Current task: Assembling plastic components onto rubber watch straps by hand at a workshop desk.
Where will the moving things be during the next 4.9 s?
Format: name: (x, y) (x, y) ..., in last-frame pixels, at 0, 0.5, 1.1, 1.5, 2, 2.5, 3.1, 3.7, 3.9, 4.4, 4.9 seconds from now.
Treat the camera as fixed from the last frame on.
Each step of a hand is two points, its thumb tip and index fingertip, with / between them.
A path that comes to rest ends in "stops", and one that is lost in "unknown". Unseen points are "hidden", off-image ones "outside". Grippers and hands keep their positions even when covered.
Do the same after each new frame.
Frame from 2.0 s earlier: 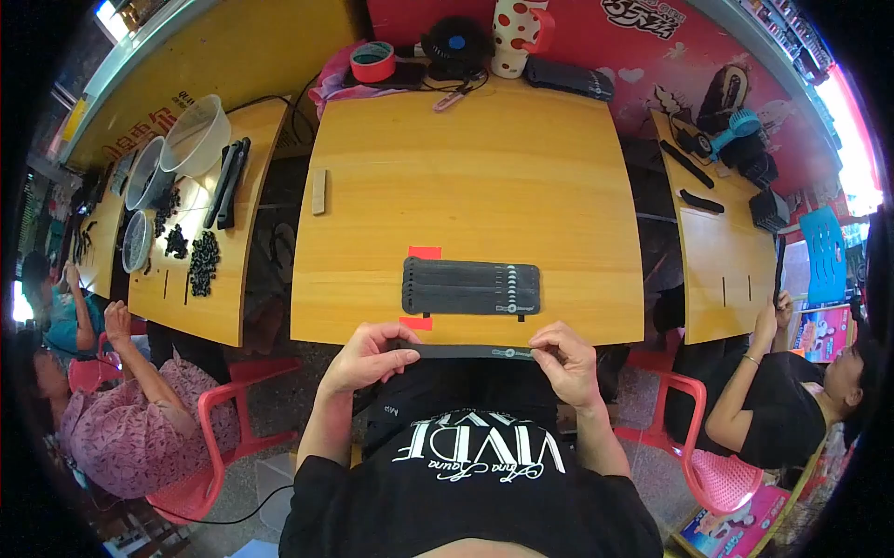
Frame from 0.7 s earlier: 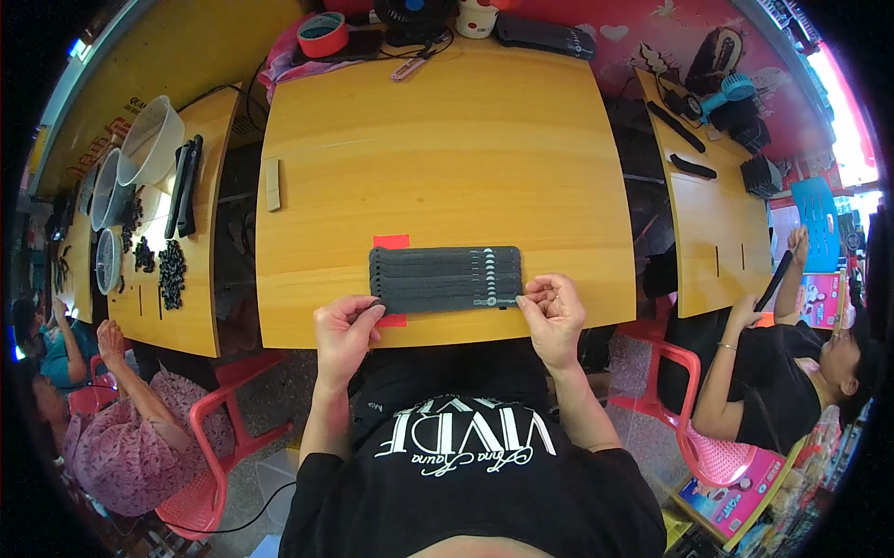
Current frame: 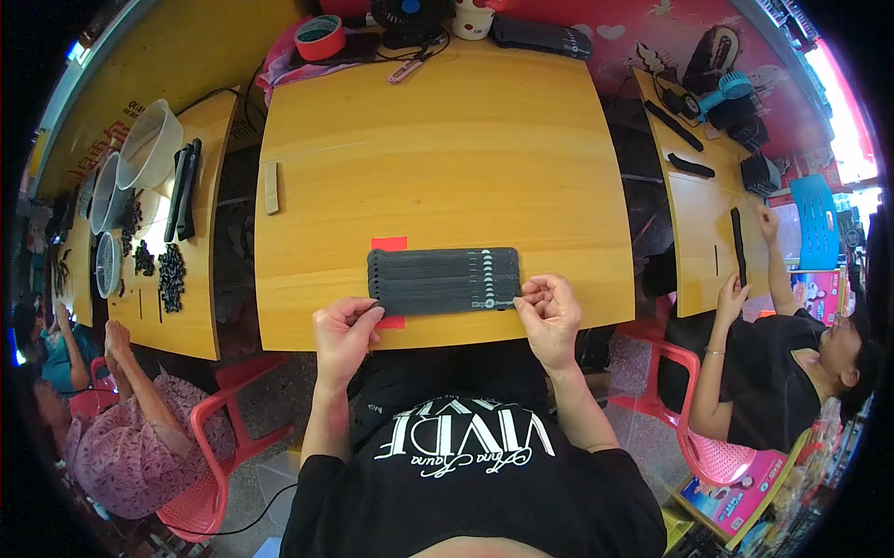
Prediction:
left hand: (379, 312)/(380, 307) (380, 312)/(381, 308) (378, 311)/(379, 307) (382, 307)/(377, 309) (382, 305)/(374, 313) (384, 305)/(367, 314) (445, 279)/(425, 222) (408, 250)/(398, 218) (388, 271)/(385, 243) (348, 296)/(344, 283) (379, 291)/(371, 277)
right hand: (518, 301)/(530, 279) (517, 299)/(531, 285) (516, 298)/(528, 283) (520, 295)/(531, 284) (521, 294)/(532, 284) (522, 295)/(533, 282) (510, 255)/(513, 228) (520, 242)/(527, 216) (500, 256)/(502, 228) (497, 230)/(509, 232) (501, 239)/(513, 240)

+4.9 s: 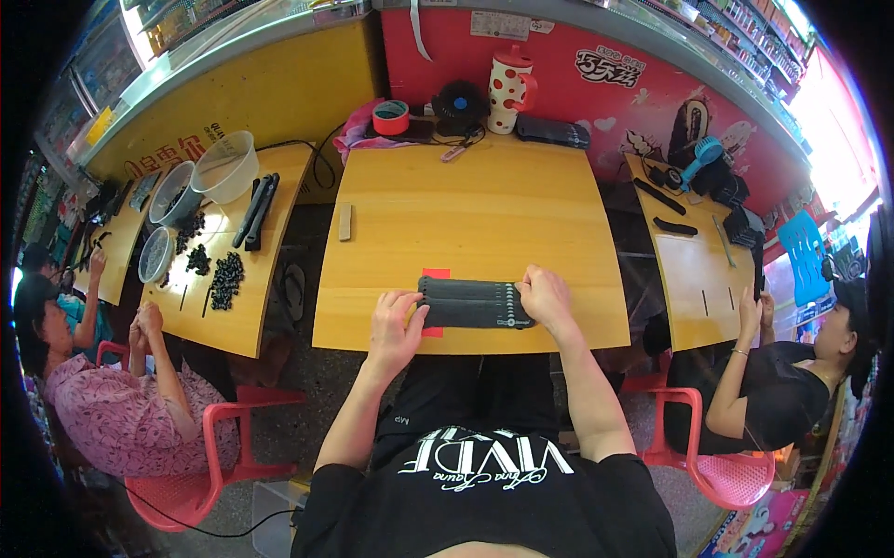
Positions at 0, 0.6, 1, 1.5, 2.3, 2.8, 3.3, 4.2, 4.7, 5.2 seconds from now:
sheet of overlapping black straps: (474, 304) (480, 363) (520, 242) (526, 232) (536, 231) (565, 128) (545, 131) stops
left hand: (424, 309)/(419, 298) (409, 366)/(433, 337) (472, 297)/(473, 255) (507, 248)/(497, 204) (481, 238)/(477, 208) (456, 240)/(451, 214) (455, 241)/(450, 215) (464, 234)/(458, 204) (469, 222)/(458, 201) (293, 191)/(293, 193)
right hand: (519, 284)/(528, 285) (527, 388)/(538, 392) (573, 283)/(570, 279) (554, 206)/(563, 194) (544, 254)/(539, 237) (576, 146)/(572, 127) (556, 146)/(551, 135) (560, 143)/(561, 137) (568, 220)/(557, 198) (584, 267)/(583, 247)

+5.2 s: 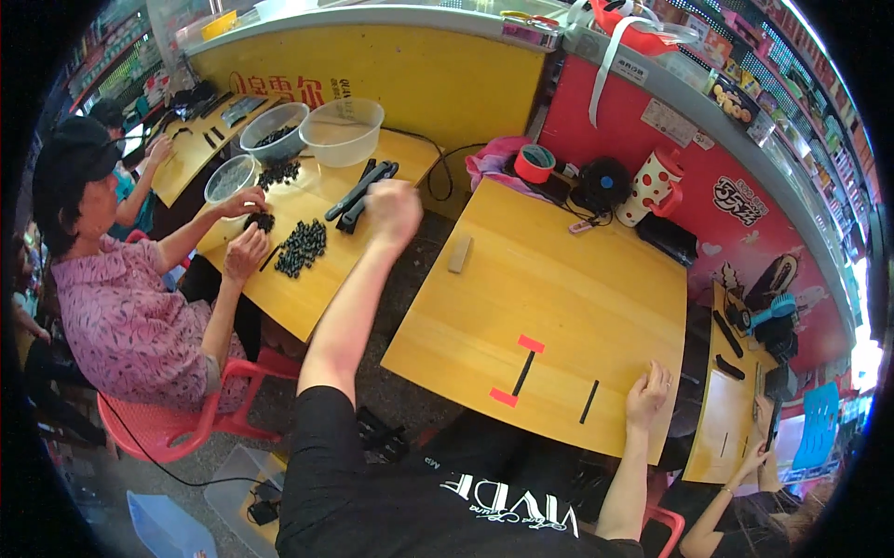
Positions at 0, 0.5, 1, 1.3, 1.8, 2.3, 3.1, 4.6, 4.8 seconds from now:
thick bundle of black straps: (362, 204) (362, 204) (362, 204) (362, 204) (362, 204) (374, 201) (391, 186) (546, 392) (509, 420)
thin stack of black straps: (356, 193) (366, 189) (366, 181) (363, 176) (352, 182) (364, 178) (379, 183) (569, 391) (592, 412)
left hand: (413, 194)/(412, 195) (360, 201)/(348, 194) (351, 196)/(349, 190) (348, 192)/(343, 186) (351, 188)/(350, 188) (372, 170)/(369, 178) (392, 188)/(382, 189) (549, 444)/(548, 364) (478, 425)/(507, 385)
right hand: (646, 379)/(654, 362) (645, 385)/(652, 368) (645, 383)/(649, 368) (644, 382)/(649, 368) (644, 383)/(647, 369) (644, 382)/(647, 370) (643, 382)/(646, 370) (553, 405)/(558, 389) (606, 413)/(605, 400)

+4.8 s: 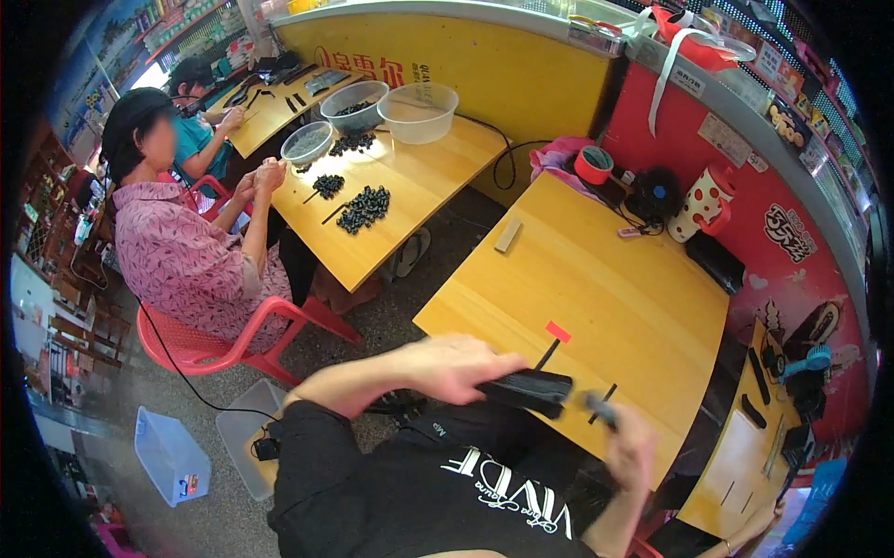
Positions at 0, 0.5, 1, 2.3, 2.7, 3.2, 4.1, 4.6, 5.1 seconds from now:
thick bundle of black straps: (520, 389) (439, 144) (438, 156) (432, 162) stops
thin stack of black straps: (608, 414) (686, 430) (681, 435) outside outside (534, 478) (525, 499) (525, 494) (551, 472)
left hand: (488, 389)/(527, 355) (449, 167)/(426, 141) (446, 173)/(425, 142) outside outside (512, 465)/(524, 455) (530, 482)/(562, 470) (548, 464)/(568, 464) (537, 445)/(553, 437)
right hand: (622, 422)/(625, 406) (681, 433)/(694, 430) (682, 432)/(690, 432) (553, 557)/outside (531, 557)/outside (535, 480)/(540, 478) (508, 505)/(513, 508) (513, 511)/(510, 514) (563, 484)/(590, 479)

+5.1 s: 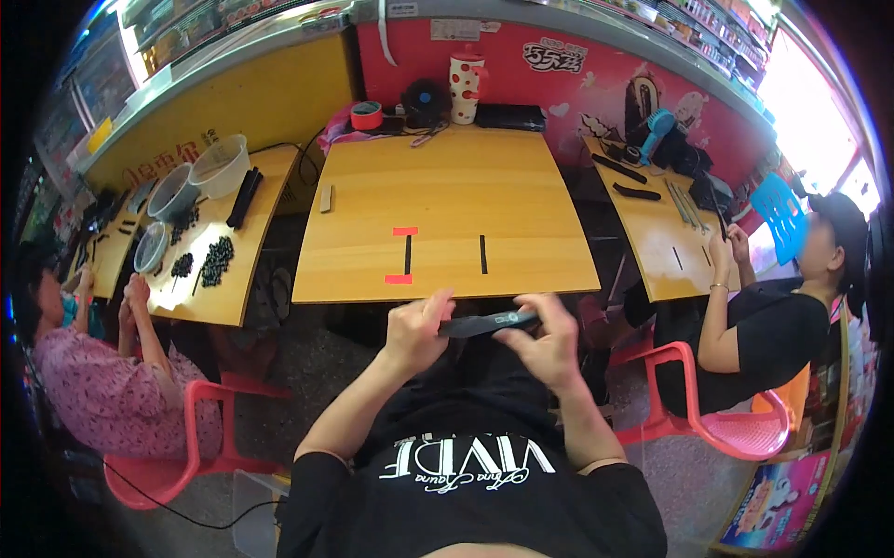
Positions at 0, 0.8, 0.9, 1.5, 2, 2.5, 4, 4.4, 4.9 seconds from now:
thin stack of black straps: (483, 324) (493, 381) (496, 366) (497, 331) (510, 367) (497, 347) (462, 352) (459, 330) (473, 328)
left hand: (453, 314)/(455, 294) (470, 398)/(504, 424) (488, 390)/(500, 403) (502, 344)/(485, 340) (469, 386)/(509, 399) (493, 360)/(498, 340) (433, 291)/(456, 340) (414, 281)/(463, 257) (481, 331)/(486, 317)
right hand: (503, 327)/(518, 302) (518, 362)/(498, 348) (513, 345)/(504, 330) (511, 311)/(524, 300) (584, 309)/(560, 315) (510, 318)/(504, 313) (532, 371)/(544, 301) (441, 359)/(458, 286) (439, 383)/(464, 293)

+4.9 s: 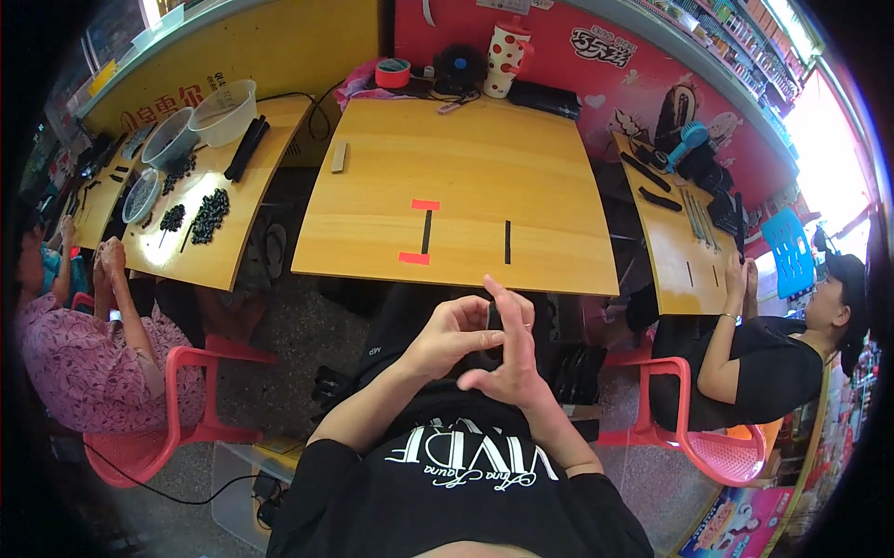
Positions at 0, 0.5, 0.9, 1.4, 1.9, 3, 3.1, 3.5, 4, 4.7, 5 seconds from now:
thin stack of black straps: (493, 328) (500, 324) (474, 329) (487, 350) (470, 329) (482, 335) (485, 349) (475, 358) (484, 331) (495, 373) (491, 362)
left hand: (500, 331)/(505, 316) (500, 343)/(500, 325) (442, 296)/(437, 289) (486, 353)/(490, 338) (464, 338)/(466, 326) (460, 324)/(460, 296) (473, 344)/(476, 314) (481, 375)/(488, 339) (449, 337)/(450, 303) (501, 396)/(494, 375) (458, 353)/(452, 305)
right hand: (452, 385)/(490, 291) (501, 326)/(509, 313) (537, 327)/(540, 313) (507, 325)/(508, 319) (520, 325)/(511, 331) (529, 331)/(534, 318) (511, 340)/(520, 325) (484, 357)/(488, 339) (542, 330)/(549, 305) (508, 353)/(511, 339) (524, 343)/(529, 332)

